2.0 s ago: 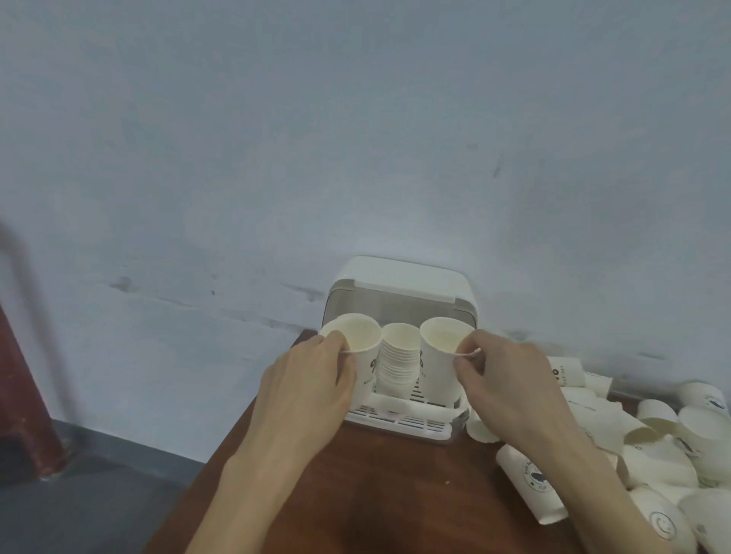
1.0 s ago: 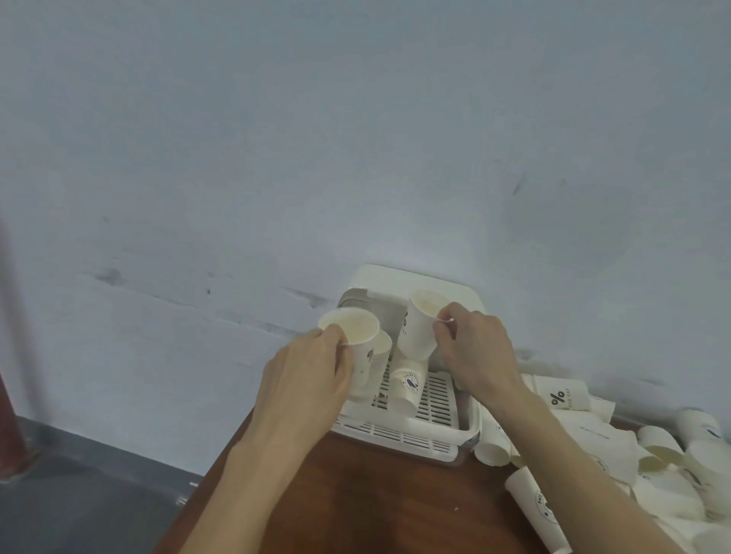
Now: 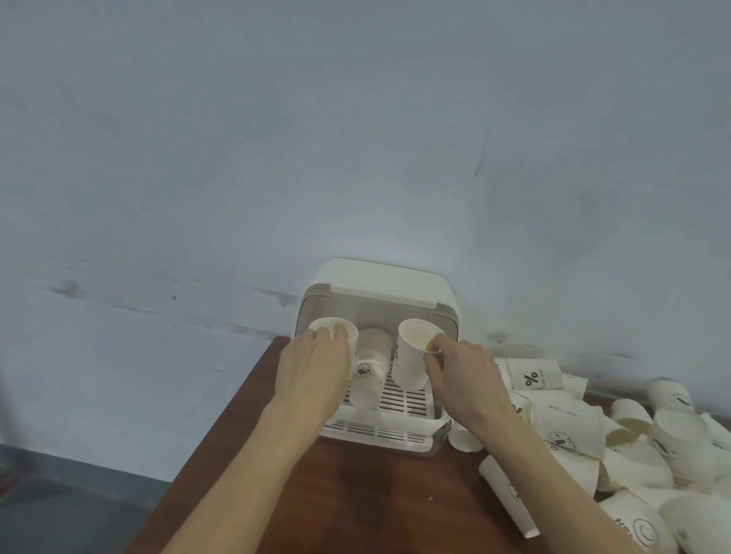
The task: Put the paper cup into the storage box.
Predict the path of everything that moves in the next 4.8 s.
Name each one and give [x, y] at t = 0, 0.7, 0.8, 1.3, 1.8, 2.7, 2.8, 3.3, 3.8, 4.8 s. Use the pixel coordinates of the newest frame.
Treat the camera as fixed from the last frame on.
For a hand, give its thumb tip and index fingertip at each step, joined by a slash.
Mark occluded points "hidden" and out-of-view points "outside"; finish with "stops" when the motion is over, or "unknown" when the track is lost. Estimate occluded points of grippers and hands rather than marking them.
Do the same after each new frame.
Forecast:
white paper cup with small black print: [415, 353] [432, 371] [432, 371] [444, 364] [465, 347] [397, 338] [392, 340] hidden hidden hidden
stack of paper cups: [335, 357] [335, 357] [335, 357] [335, 357] [335, 357] [335, 357] [335, 357] [338, 351] [336, 343] [340, 337]
stack of paper cups with whale logo: [370, 369] [379, 374] [379, 374] [383, 376] [421, 352] [396, 380] [389, 375] [385, 367] [380, 358] [378, 340]
left hand: [336, 343]/[341, 326] [382, 355]/[376, 329] [384, 354]/[374, 330] [390, 348]/[382, 329] [406, 358]/[403, 335] [363, 398]/[363, 368] [350, 388]/[348, 361] [346, 358]/[335, 337] [345, 352]/[329, 327] [345, 342]/[332, 316]
right hand: [429, 349]/[430, 351] [446, 365]/[446, 371] [446, 366]/[447, 371] [459, 360]/[460, 367] [488, 345]/[483, 350] [412, 339]/[411, 349] [407, 348]/[407, 357] [390, 371]/[398, 363] [370, 375]/[386, 349] [383, 330]/[391, 313]

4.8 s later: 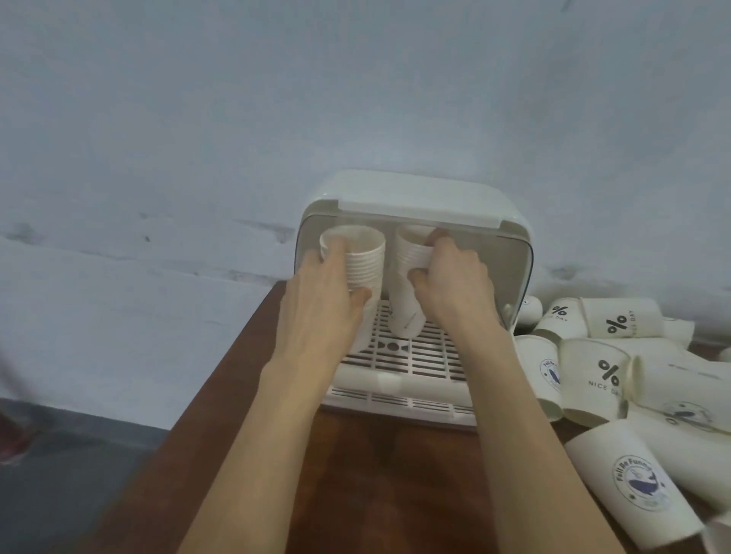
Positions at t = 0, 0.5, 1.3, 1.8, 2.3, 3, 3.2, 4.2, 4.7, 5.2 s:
stack of paper cups: [359, 278] [369, 267] [369, 267] [351, 273] stops
left hand: [366, 283]/[346, 247] [369, 263]/[353, 230] [380, 279]/[362, 216] [434, 347]/[407, 277] [711, 533]/[611, 342] unknown
right hand: [419, 265]/[429, 242] [426, 261]/[428, 250] [439, 269]/[441, 224] [471, 337]/[460, 286] outside/[719, 378] unknown

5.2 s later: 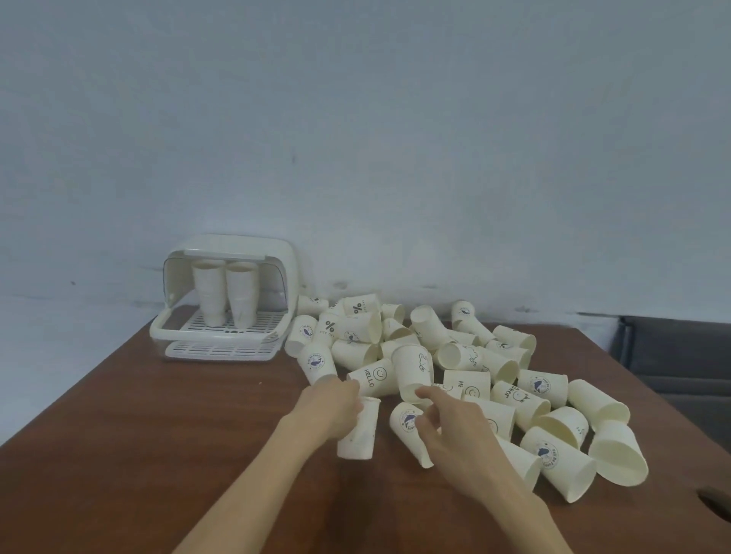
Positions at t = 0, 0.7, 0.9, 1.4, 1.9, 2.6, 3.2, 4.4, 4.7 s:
white paper cup with faint lettering: [360, 428] [356, 416] [365, 413] [420, 407] [486, 382] [495, 326] [481, 321] [390, 328] [331, 324]
paper cup with percent sign: [515, 339] [515, 339] [515, 339] [515, 339] [515, 339] [515, 339] [510, 336] [436, 302] [393, 304]
left hand: [356, 398]/[347, 397] [360, 393]/[358, 392] [370, 390]/[370, 392] [420, 379]/[415, 392] [485, 365]/[473, 382] [497, 325]/[493, 339] [482, 320]/[480, 332] [387, 316]/[384, 329] [330, 310]/[323, 328]
right hand: [422, 403]/[411, 376] [407, 400]/[396, 375] [429, 398]/[420, 373] [506, 412]/[494, 387] [548, 364]/[536, 356] [533, 341]/[532, 343] [522, 336]/[526, 336] [458, 296]/[450, 295] [416, 296]/[409, 289]

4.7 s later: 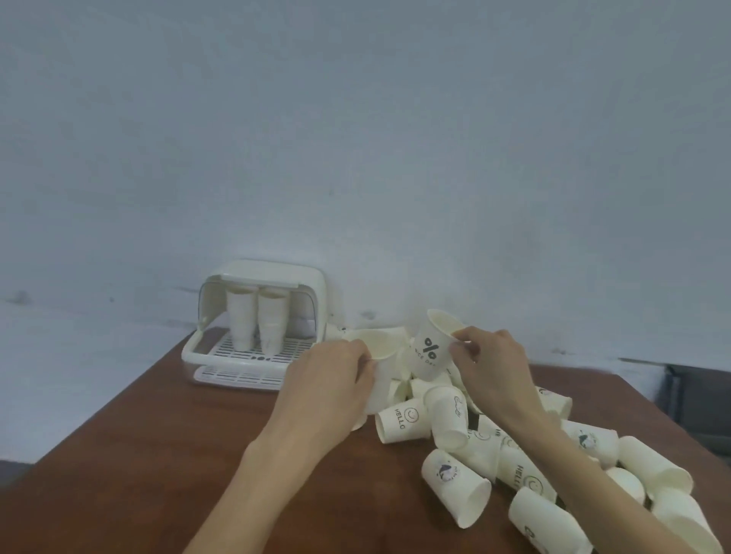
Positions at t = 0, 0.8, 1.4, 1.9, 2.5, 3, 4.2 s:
white paper cup with faint lettering: [376, 368] [279, 383] [228, 374] [220, 327] [216, 316] [225, 334] [226, 342]
paper cup with percent sign: [434, 345] [338, 384] [284, 364] [272, 341] [256, 344] stops
left hand: [374, 352]/[366, 370] [273, 366]/[270, 378] [225, 371]/[224, 382] [216, 329]/[216, 340] [209, 314]/[209, 322] [214, 336]/[217, 341] [211, 345]/[213, 335]
right hand: [459, 338]/[451, 330] [363, 370]/[355, 365] [302, 359]/[295, 353] [285, 342]/[281, 334] [263, 344]/[261, 343] [262, 346]/[260, 344] [266, 352]/[267, 338]

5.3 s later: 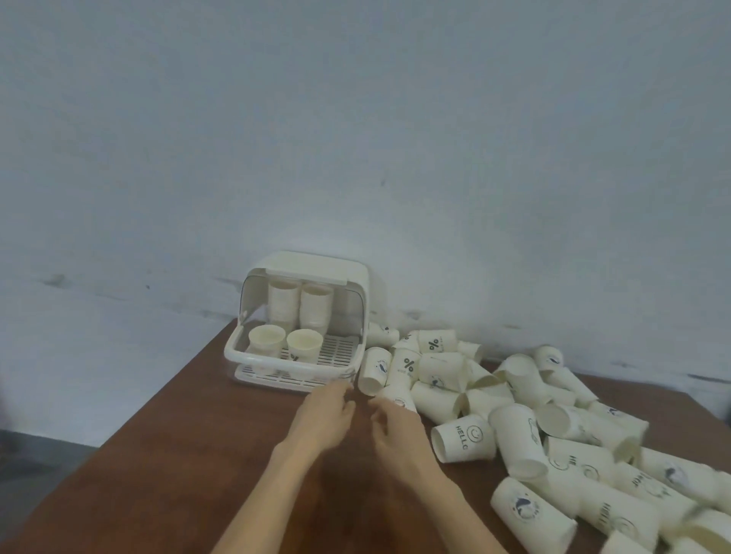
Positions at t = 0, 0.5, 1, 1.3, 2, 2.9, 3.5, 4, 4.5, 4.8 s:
paper cup with blue whale logo: [397, 400] [404, 415] [402, 419] [391, 405] [400, 445] [509, 414] [530, 312] [516, 316] [500, 320] [487, 320]
paper cup with blue round logo: [548, 359] [548, 359] [548, 359] [548, 359] [548, 359] [548, 359] [548, 359] [546, 363] [534, 355] [525, 333]
left hand: [351, 400]/[352, 387] [404, 402]/[386, 393] [391, 405]/[387, 402] [381, 386]/[377, 390] [391, 424]/[389, 426] [497, 396]/[496, 404] [524, 304]/[519, 312] [512, 307]/[509, 315] [496, 312]/[494, 319] [481, 311]/[479, 318]
right hand: [379, 416]/[367, 397] [424, 435]/[411, 410] [422, 434]/[407, 411] [435, 414]/[421, 392] [459, 464]/[443, 437] [587, 408]/[567, 389] [566, 343]/[556, 334] [541, 360]/[554, 347] [538, 355]/[538, 345] [535, 334]/[536, 335]

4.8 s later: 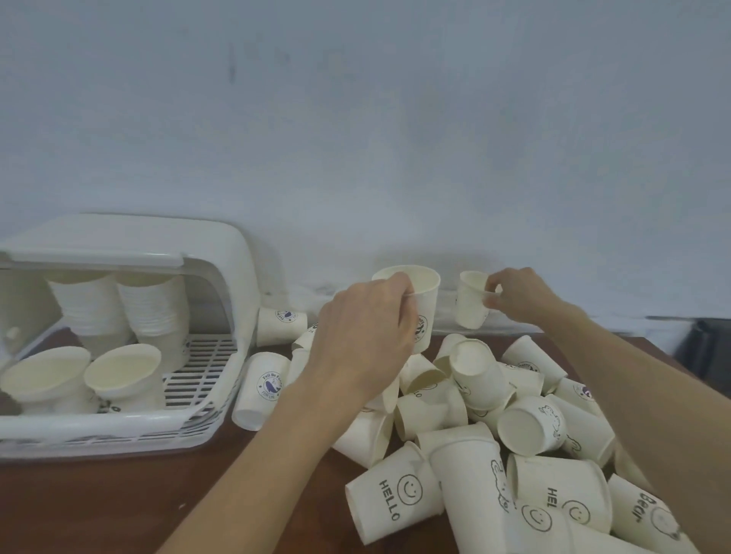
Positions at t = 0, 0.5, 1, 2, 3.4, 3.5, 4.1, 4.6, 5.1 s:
paper cup with blue whale logo: [416, 306] [273, 353] [85, 367] outside [27, 373] [26, 373] [37, 371] stops
paper cup with blue round logo: [474, 299] [428, 258] [206, 362] [78, 328] [87, 341] [94, 343] [103, 353] [108, 371] [108, 373]
left hand: [405, 290]/[404, 302] [261, 335]/[266, 350] [64, 349]/[79, 366] outside [7, 388]/outside [12, 386]/outside [10, 383]/[7, 403] [10, 379]/[23, 392] [16, 382]/[41, 371]
right hand: [486, 300]/[488, 300] [455, 253]/[453, 259] [243, 364]/[227, 360] [112, 334]/[103, 328] [112, 357]/[108, 350] [116, 361]/[114, 352] [126, 368]/[120, 356] [142, 386]/[131, 374] [137, 391]/[122, 359]

